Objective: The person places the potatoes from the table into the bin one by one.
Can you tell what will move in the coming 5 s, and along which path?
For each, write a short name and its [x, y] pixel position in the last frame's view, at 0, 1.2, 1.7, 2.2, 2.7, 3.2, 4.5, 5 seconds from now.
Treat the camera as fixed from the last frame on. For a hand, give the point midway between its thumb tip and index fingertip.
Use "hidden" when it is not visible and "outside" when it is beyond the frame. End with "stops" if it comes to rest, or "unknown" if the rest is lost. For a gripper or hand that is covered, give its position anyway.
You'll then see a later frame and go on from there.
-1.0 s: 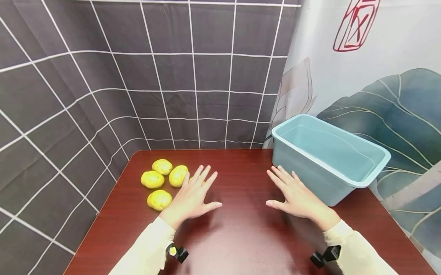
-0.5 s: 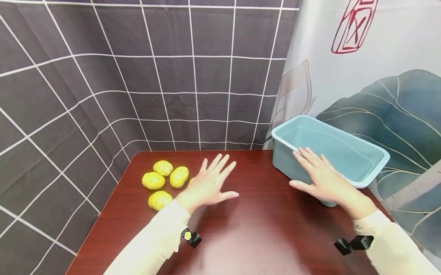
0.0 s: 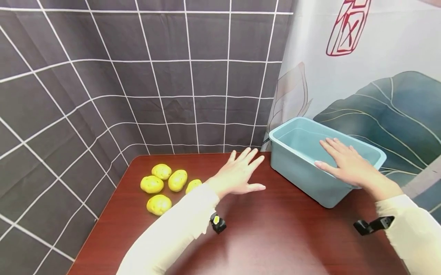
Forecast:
light blue plastic bin: [324, 160] [320, 159] [318, 161] [311, 163] [306, 165] [299, 168] [274, 173] [269, 173]
left hand: [268, 172] [321, 173] [317, 174] unknown
right hand: [323, 153] [350, 143] [346, 143] [340, 146] [335, 147] [327, 149] [296, 151] [295, 146]

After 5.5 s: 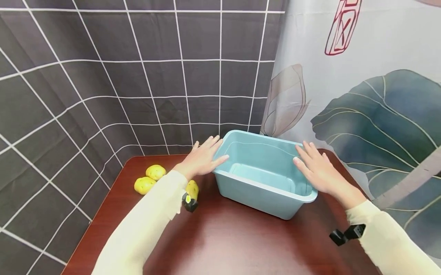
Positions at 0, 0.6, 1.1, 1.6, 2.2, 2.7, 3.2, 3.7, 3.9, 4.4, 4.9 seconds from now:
light blue plastic bin: [265, 173] [265, 173] [263, 174] [259, 175] [254, 176] [250, 179] [249, 181] [250, 182] [250, 182] [250, 182] [251, 187]

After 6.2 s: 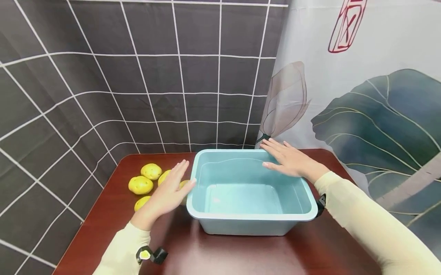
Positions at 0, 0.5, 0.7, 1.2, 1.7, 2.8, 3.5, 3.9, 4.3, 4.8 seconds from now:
yellow potato: [142, 203] [142, 203] [142, 203] [142, 203] [149, 205] [151, 200] [158, 190] [168, 183] [186, 180] [211, 173]
left hand: [194, 172] [159, 188] [151, 193] [154, 205] [157, 206] [161, 203] [170, 190] [181, 183] [198, 179] [223, 175]

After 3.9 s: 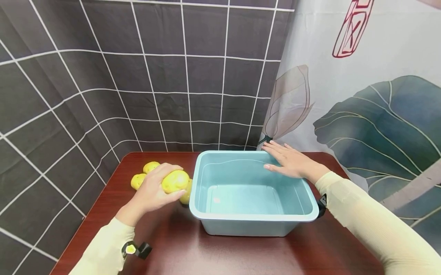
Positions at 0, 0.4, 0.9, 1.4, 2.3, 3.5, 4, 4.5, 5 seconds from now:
yellow potato: [176, 182] [193, 179] [218, 173] [244, 171] [261, 187] [259, 194] [262, 197] [258, 193] [258, 193]
left hand: [185, 182] [202, 178] [227, 175] [252, 175] [267, 191] [265, 197] [269, 198] [271, 188] [270, 187]

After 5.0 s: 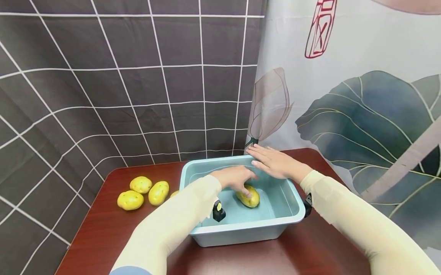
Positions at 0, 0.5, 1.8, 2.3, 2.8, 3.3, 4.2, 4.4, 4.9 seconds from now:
yellow potato: [174, 194] [174, 194] [174, 194] [174, 203] [172, 206] [165, 214] [145, 226] [140, 228] [138, 228]
left hand: [258, 190] [250, 189] [176, 197] [183, 200] [181, 203] [173, 211] [152, 224] [148, 227] [143, 227]

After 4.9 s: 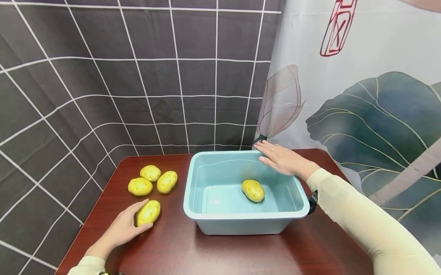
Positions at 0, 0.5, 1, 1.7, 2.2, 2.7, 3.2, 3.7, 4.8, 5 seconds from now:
yellow potato: [149, 213] [154, 210] [156, 209] [161, 201] [164, 189] [171, 176] [184, 165] [210, 161] [242, 167] [243, 169]
left hand: [152, 213] [161, 208] [163, 207] [169, 200] [172, 187] [180, 174] [194, 165] [219, 162] [251, 168] [252, 170]

